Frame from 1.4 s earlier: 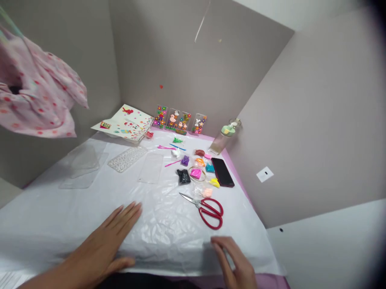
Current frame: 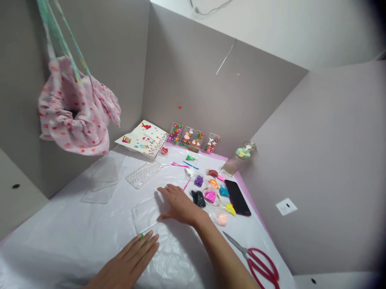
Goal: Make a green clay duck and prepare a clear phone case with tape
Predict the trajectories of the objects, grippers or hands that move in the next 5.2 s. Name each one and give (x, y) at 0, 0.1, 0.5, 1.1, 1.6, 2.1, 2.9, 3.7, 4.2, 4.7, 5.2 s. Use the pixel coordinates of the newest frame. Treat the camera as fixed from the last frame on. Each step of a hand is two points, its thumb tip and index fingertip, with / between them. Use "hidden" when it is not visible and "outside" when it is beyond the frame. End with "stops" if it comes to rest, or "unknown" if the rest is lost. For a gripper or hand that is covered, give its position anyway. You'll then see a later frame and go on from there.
green clay piece: (142, 235) (141, 237) (149, 237) (160, 236) hidden hidden hidden (165, 230) (160, 228) (154, 227) (161, 226)
clear phone case: (148, 214) (150, 215) (161, 193) (164, 188) stops
left hand: outside/(160, 250) (144, 281)/(158, 249) (152, 242)/(161, 249) (155, 231)/(161, 237) (131, 223)/(140, 213) (125, 223)/(130, 215) (123, 222)/(128, 217) (122, 222)/(127, 218) stops
right hand: (159, 223)/(156, 191) (161, 220)/(158, 198) (168, 178)/(162, 178) (178, 230)/(175, 213) (133, 268)/(158, 222) (136, 256)/(151, 226) (132, 271)/(155, 225) (131, 258)/(157, 221) (131, 259)/(149, 227) (130, 272)/(148, 231) (131, 257)/(156, 221)

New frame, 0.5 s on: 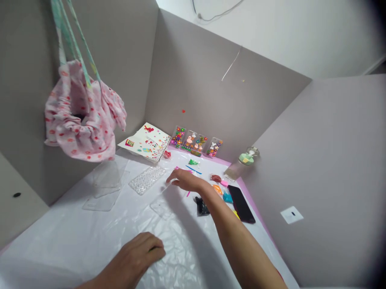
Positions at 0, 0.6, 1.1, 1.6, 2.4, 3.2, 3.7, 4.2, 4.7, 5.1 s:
green clay piece: (155, 248) (167, 247) hidden hidden hidden (171, 239) (165, 238) (159, 236) (167, 236) (149, 232)
left hand: (158, 254)/(168, 261) (161, 241)/(168, 248) (136, 232)/(145, 221) (130, 233)/(135, 223) (128, 232)/(133, 225) (127, 232)/(132, 227) stops
right hand: (173, 183)/(166, 184) (185, 240)/(182, 222) (138, 281)/(164, 231) (141, 268)/(157, 235) (136, 284)/(161, 234) (135, 269)/(163, 230) (135, 270)/(154, 237) (134, 285)/(153, 240) (136, 268)/(162, 230) outside/(151, 237)

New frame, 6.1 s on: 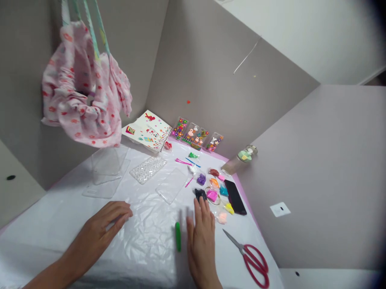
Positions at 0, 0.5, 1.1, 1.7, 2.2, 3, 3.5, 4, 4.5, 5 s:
green clay piece: (178, 236) (178, 236) (178, 236) (178, 236) (178, 236) (178, 236) (178, 236) (178, 236) (177, 229) (177, 223)
left hand: (130, 218)/(131, 216) (129, 217)/(133, 215) (122, 214)/(125, 213) (119, 211)/(122, 210) (119, 212)/(122, 211) (108, 211)/(119, 211) (110, 210)/(120, 210) (110, 210)/(120, 211) (111, 211)/(120, 211) (114, 210)/(121, 211)
right hand: (188, 219)/(193, 201) (141, 231)/(155, 199) (140, 237)/(155, 199) (132, 257)/(142, 209) (143, 238)/(156, 199) (141, 241)/(153, 201) (130, 266)/(135, 218) (185, 213)/(184, 184) (148, 272)/(168, 215) (152, 261)/(172, 214)

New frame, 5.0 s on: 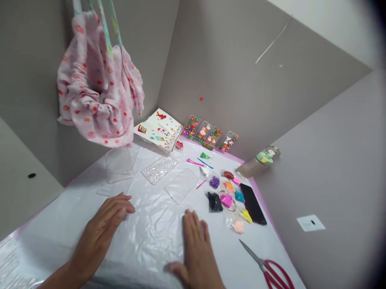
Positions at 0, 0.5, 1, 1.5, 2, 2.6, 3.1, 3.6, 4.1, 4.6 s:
green clay piece: (188, 225) (189, 220) (185, 220) (182, 219) (179, 218) (194, 235) (188, 225) (187, 239) (185, 234) (198, 220)
right hand: (163, 266)/(184, 218) (164, 267)/(184, 219) (166, 259)/(181, 220) (163, 270)/(182, 220) (162, 272)/(182, 220) (202, 263)/(204, 217) (166, 277)/(190, 224) (176, 276)/(195, 224) (162, 285)/(182, 234) (174, 278)/(200, 226)

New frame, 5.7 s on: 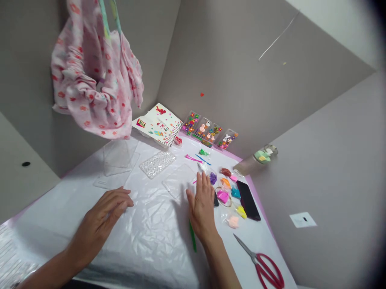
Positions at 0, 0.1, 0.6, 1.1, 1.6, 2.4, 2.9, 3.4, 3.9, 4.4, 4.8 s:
green clay piece: (192, 235) (193, 241) (197, 235) (201, 229) (209, 226) hidden hidden hidden (203, 235) (199, 228) (195, 222)
right hand: (187, 192)/(195, 176) (182, 189)/(190, 175) (169, 197)/(176, 179) (191, 184)/(194, 171) (192, 182)/(198, 169) (178, 205)/(183, 181) (159, 226)/(167, 191) (152, 231)/(158, 192) (190, 200)/(194, 176) (172, 202)/(178, 176) (185, 191)/(187, 168)

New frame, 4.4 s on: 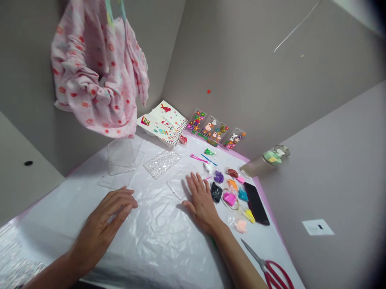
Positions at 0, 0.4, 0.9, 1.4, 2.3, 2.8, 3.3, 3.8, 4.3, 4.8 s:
green clay piece: (206, 233) (202, 227) hidden hidden hidden (214, 233) (202, 227) (194, 230) (187, 238) hidden
left hand: (131, 208)/(136, 208) (132, 208)/(136, 208) (131, 209)/(135, 208) (132, 209)/(135, 208) (132, 208)/(136, 208) (132, 208)/(135, 209) (137, 212)/(141, 207) (197, 235)/(194, 237) (180, 226)/(186, 228) (119, 194)/(121, 187)
right hand: (177, 203)/(183, 176) (192, 193)/(193, 168) (177, 196)/(183, 173) (169, 202)/(175, 174) (168, 197)/(172, 172) (197, 190)/(199, 168) (201, 182)/(194, 162) (237, 200)/(214, 187) (243, 220)/(225, 212) (138, 260)/(139, 210)

